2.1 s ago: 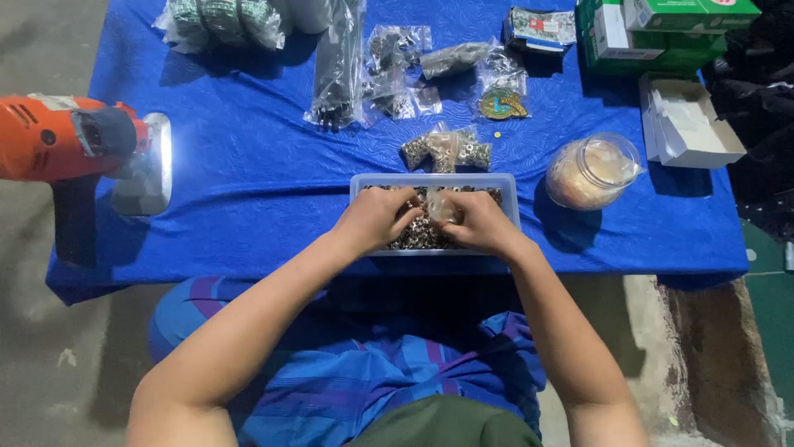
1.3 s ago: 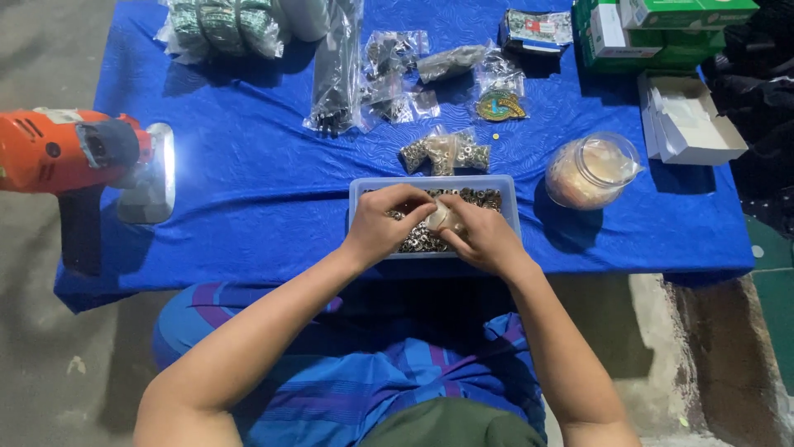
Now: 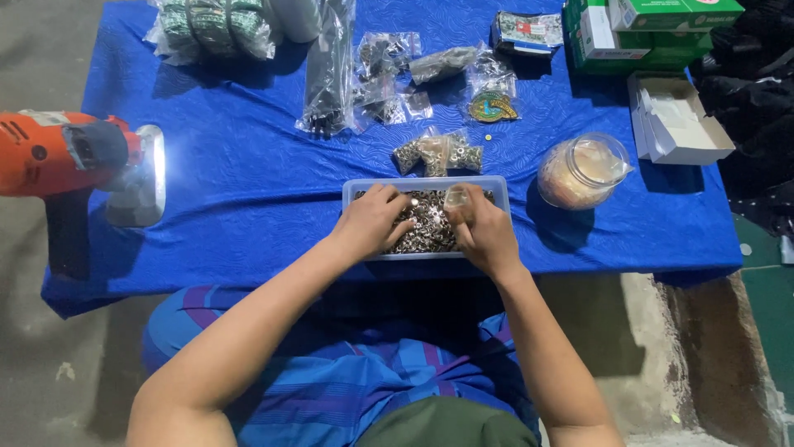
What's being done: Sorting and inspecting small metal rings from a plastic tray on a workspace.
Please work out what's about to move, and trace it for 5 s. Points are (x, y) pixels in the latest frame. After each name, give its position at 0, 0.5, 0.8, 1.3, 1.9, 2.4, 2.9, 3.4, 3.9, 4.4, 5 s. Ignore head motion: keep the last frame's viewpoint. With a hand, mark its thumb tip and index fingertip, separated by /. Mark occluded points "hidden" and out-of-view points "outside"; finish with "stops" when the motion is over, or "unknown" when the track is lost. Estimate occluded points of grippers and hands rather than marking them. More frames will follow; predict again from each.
small clear plastic bag: (458, 204) (437, 213) (436, 203) (442, 197) (430, 210) (435, 197) (422, 212) (435, 211) (429, 215) (435, 212) (435, 212)
left hand: (413, 223)/(408, 206) (411, 226)/(416, 221) (413, 219)/(419, 217) (420, 232)/(428, 228) (418, 205)/(421, 193) (413, 201)/(403, 191) (402, 232)/(405, 213) (394, 214)/(400, 207) (404, 226)/(410, 219) (401, 217)/(411, 204) (406, 221)/(409, 213)
right hand: (447, 212)/(453, 190) (438, 226)/(444, 210) (432, 204)/(438, 204) (433, 192)/(438, 196) (423, 223)/(420, 199) (429, 207)/(432, 188) (425, 228)/(426, 218) (438, 213)/(429, 205) (435, 218)/(424, 203) (440, 214)/(428, 209) (440, 216)/(432, 207)

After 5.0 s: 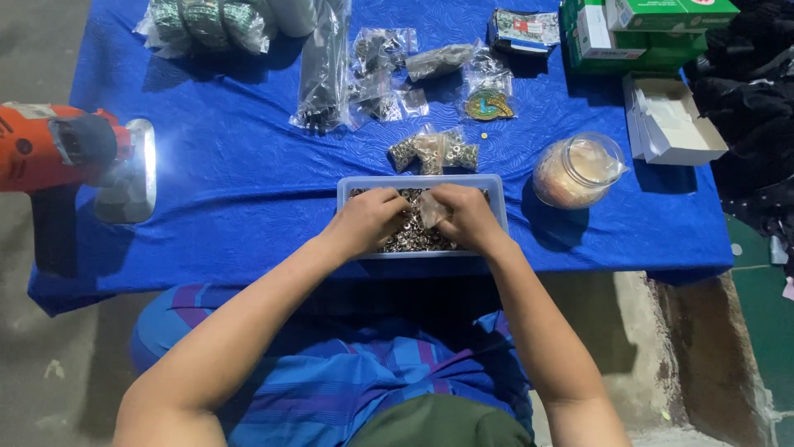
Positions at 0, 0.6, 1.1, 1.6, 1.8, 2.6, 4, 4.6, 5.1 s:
small clear plastic bag: (432, 210) (442, 220) (451, 219) (450, 219) (450, 219) (450, 217) (474, 199) (440, 227) (463, 218)
left hand: (402, 219)/(405, 210) (398, 220)/(403, 211) (402, 226)/(403, 217) (412, 225)/(418, 223) (415, 235)/(426, 228) (420, 220)/(418, 223) (422, 239)/(437, 234) (420, 229)/(421, 223) (416, 224)/(423, 222)
right hand: (436, 214)/(428, 204) (453, 227)/(449, 216) (458, 224)/(446, 209) (452, 226)/(446, 209) (452, 226)/(448, 211) (451, 225)/(448, 210) (468, 212)/(472, 186) (438, 237)/(443, 223) (454, 234)/(457, 199)

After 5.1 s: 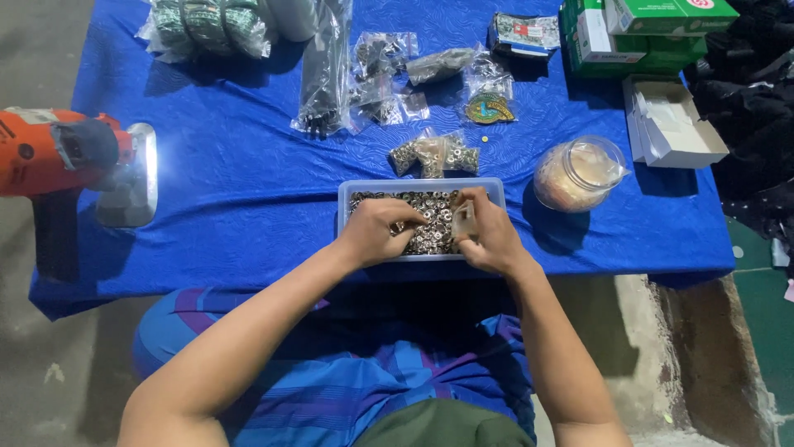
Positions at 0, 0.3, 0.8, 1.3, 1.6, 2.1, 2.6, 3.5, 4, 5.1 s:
small clear plastic bag: (464, 221) (443, 224) (424, 229) (424, 224) (426, 228) (437, 211) (432, 218) (449, 220) (442, 213) (444, 225)
left hand: (417, 226)/(424, 225) (407, 219)/(413, 221) (409, 222)/(410, 225) (407, 219)/(408, 222) (418, 227)/(416, 230) (418, 209)/(424, 207) (420, 215)/(423, 214) (423, 243)/(429, 225) (420, 233)/(424, 226) (431, 219)/(430, 210)
right hand: (455, 236)/(458, 202) (438, 236)/(442, 217) (422, 243)/(427, 219) (422, 238)/(423, 215) (425, 238)/(427, 219) (430, 232)/(435, 201) (424, 232)/(424, 210) (440, 245)/(455, 223) (437, 222)/(450, 217) (438, 239)/(436, 213)

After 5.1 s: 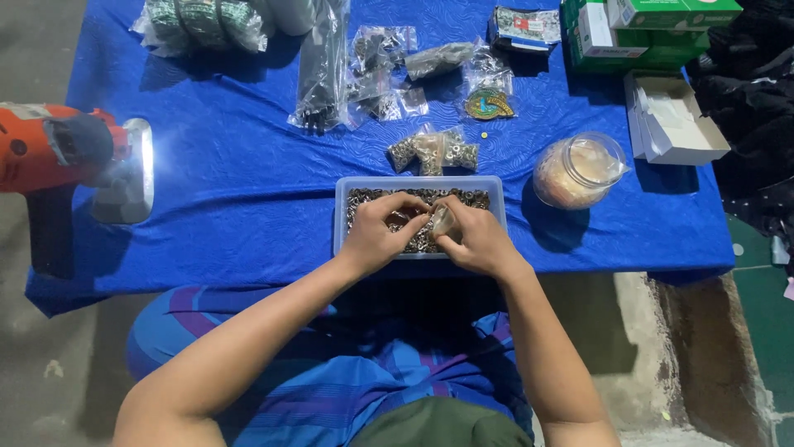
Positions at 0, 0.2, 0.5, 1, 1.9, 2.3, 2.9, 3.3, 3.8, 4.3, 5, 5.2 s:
small clear plastic bag: (442, 222) (436, 225) (439, 227) (443, 229) (440, 226) (464, 202) (449, 212) (445, 222) (452, 222) (445, 209) (460, 225) (460, 224)
left hand: (428, 217)/(427, 208) (433, 219)/(435, 205) (434, 222)/(438, 212) (440, 226)/(440, 219) (433, 225)/(432, 219) (421, 217)/(423, 210) (419, 234)/(421, 218) (418, 222)/(417, 215) (419, 218)/(421, 211) (414, 213)/(420, 201) (435, 228)/(434, 218) (430, 224)/(431, 213)
right hand: (435, 237)/(434, 210) (428, 240)/(431, 212) (430, 241)/(434, 216) (432, 244)/(436, 219) (432, 240)/(434, 218) (453, 207)/(461, 195) (443, 218)/(460, 213) (447, 235)/(452, 222) (443, 216)/(427, 202) (418, 216)/(417, 207) (432, 224)/(429, 220) (431, 228)/(428, 217)

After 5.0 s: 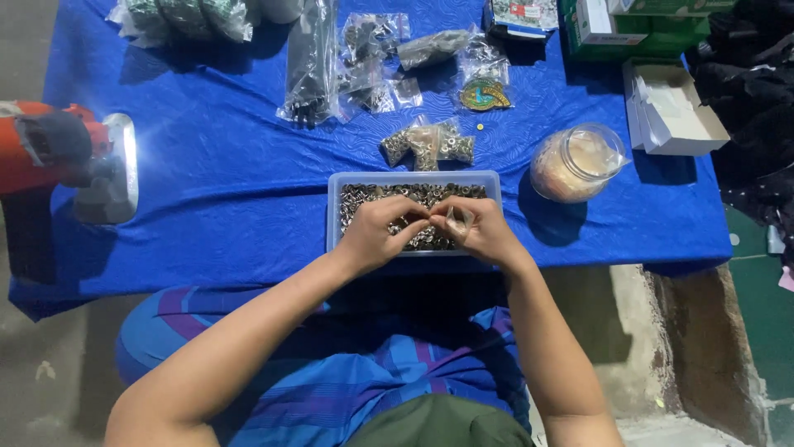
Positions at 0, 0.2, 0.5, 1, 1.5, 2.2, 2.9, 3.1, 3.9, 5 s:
small clear plastic bag: (457, 221) (457, 219) (442, 209) (433, 222) (432, 228) (436, 213) (443, 208) (431, 206) (432, 194) (428, 207)
left hand: (431, 224)/(430, 214) (426, 220)/(427, 209) (410, 197)/(414, 190) (427, 225)/(429, 215) (429, 231)/(432, 222) (435, 228)/(438, 223) (415, 232)/(425, 211) (409, 232)/(415, 210) (411, 217)/(414, 210) (406, 214)/(411, 206)
right hand: (427, 220)/(424, 216) (427, 224)/(423, 212) (431, 213)/(427, 190) (424, 233)/(417, 206) (428, 238)/(413, 195) (433, 226)/(427, 202) (437, 228)/(452, 215) (428, 231)/(436, 213) (433, 208)/(438, 197) (416, 207)/(415, 200)

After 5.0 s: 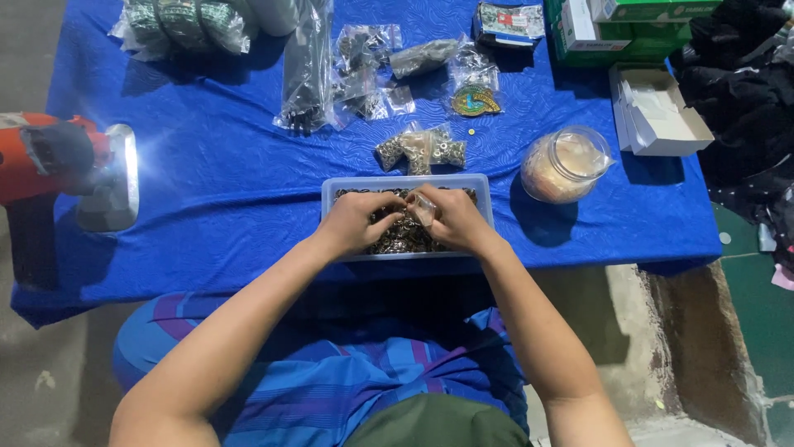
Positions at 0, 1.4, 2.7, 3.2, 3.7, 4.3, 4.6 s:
small clear plastic bag: (422, 210) (424, 212) (432, 205) (421, 215) (419, 209) (438, 201) (405, 216)
left hand: (400, 217)/(404, 209) (409, 211)/(411, 201) (403, 209)/(402, 203) (396, 194)/(398, 189) (415, 214)/(415, 210) (404, 227)/(396, 173) (379, 252)/(393, 177)
right hand: (410, 210)/(409, 203) (410, 206)/(402, 205) (413, 214)/(417, 208) (411, 224)/(412, 212) (412, 221)/(404, 197) (408, 195)/(421, 191) (376, 216)/(397, 198)

